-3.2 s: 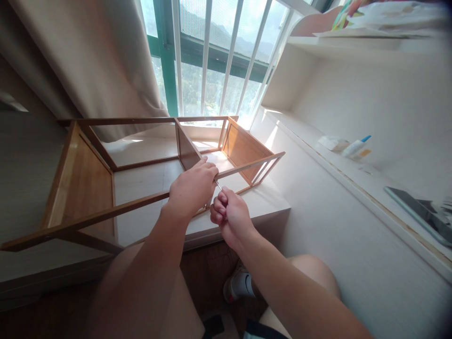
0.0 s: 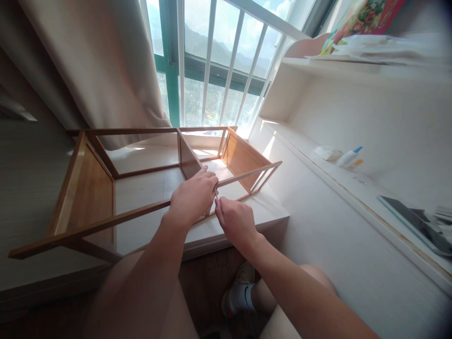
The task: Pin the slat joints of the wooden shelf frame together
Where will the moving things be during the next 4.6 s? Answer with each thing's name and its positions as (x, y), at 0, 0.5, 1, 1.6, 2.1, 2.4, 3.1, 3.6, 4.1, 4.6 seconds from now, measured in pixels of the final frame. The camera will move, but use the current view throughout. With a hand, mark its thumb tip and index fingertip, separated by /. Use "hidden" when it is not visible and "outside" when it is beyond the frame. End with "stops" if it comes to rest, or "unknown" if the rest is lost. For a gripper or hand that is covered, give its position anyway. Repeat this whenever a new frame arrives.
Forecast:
right hand: (217, 201)/(220, 211) (220, 198)/(224, 208) (222, 195)/(223, 212) (222, 194)/(224, 212) (222, 198)/(223, 209) (220, 199)/(223, 209) (219, 196)/(221, 206) (221, 193)/(214, 207) stops

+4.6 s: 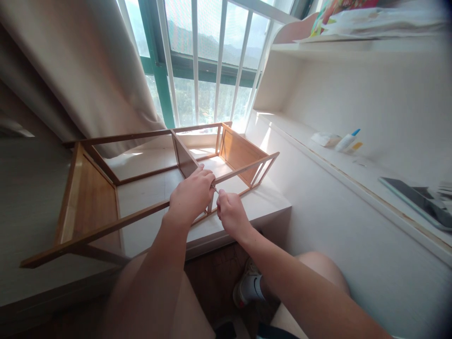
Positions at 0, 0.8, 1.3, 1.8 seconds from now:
small metal hex key: (217, 191) (272, 244) (250, 248) (248, 253)
left hand: (211, 187)/(214, 188) (209, 183)/(212, 181) (209, 183)/(207, 179) (193, 183)/(193, 179)
right hand: (220, 188)/(220, 211) (275, 245)/(277, 262) (256, 249)/(255, 267) (253, 251)/(255, 271)

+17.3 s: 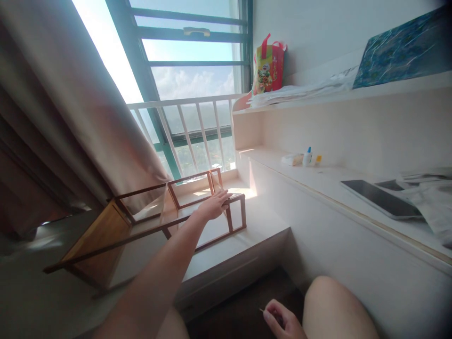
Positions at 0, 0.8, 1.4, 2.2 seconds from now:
small metal hex key: (262, 311) (234, 211) (233, 207) (234, 205)
right hand: (262, 311)/(269, 324) (236, 212)/(236, 216) (234, 209)/(234, 213) (235, 205)/(232, 216)

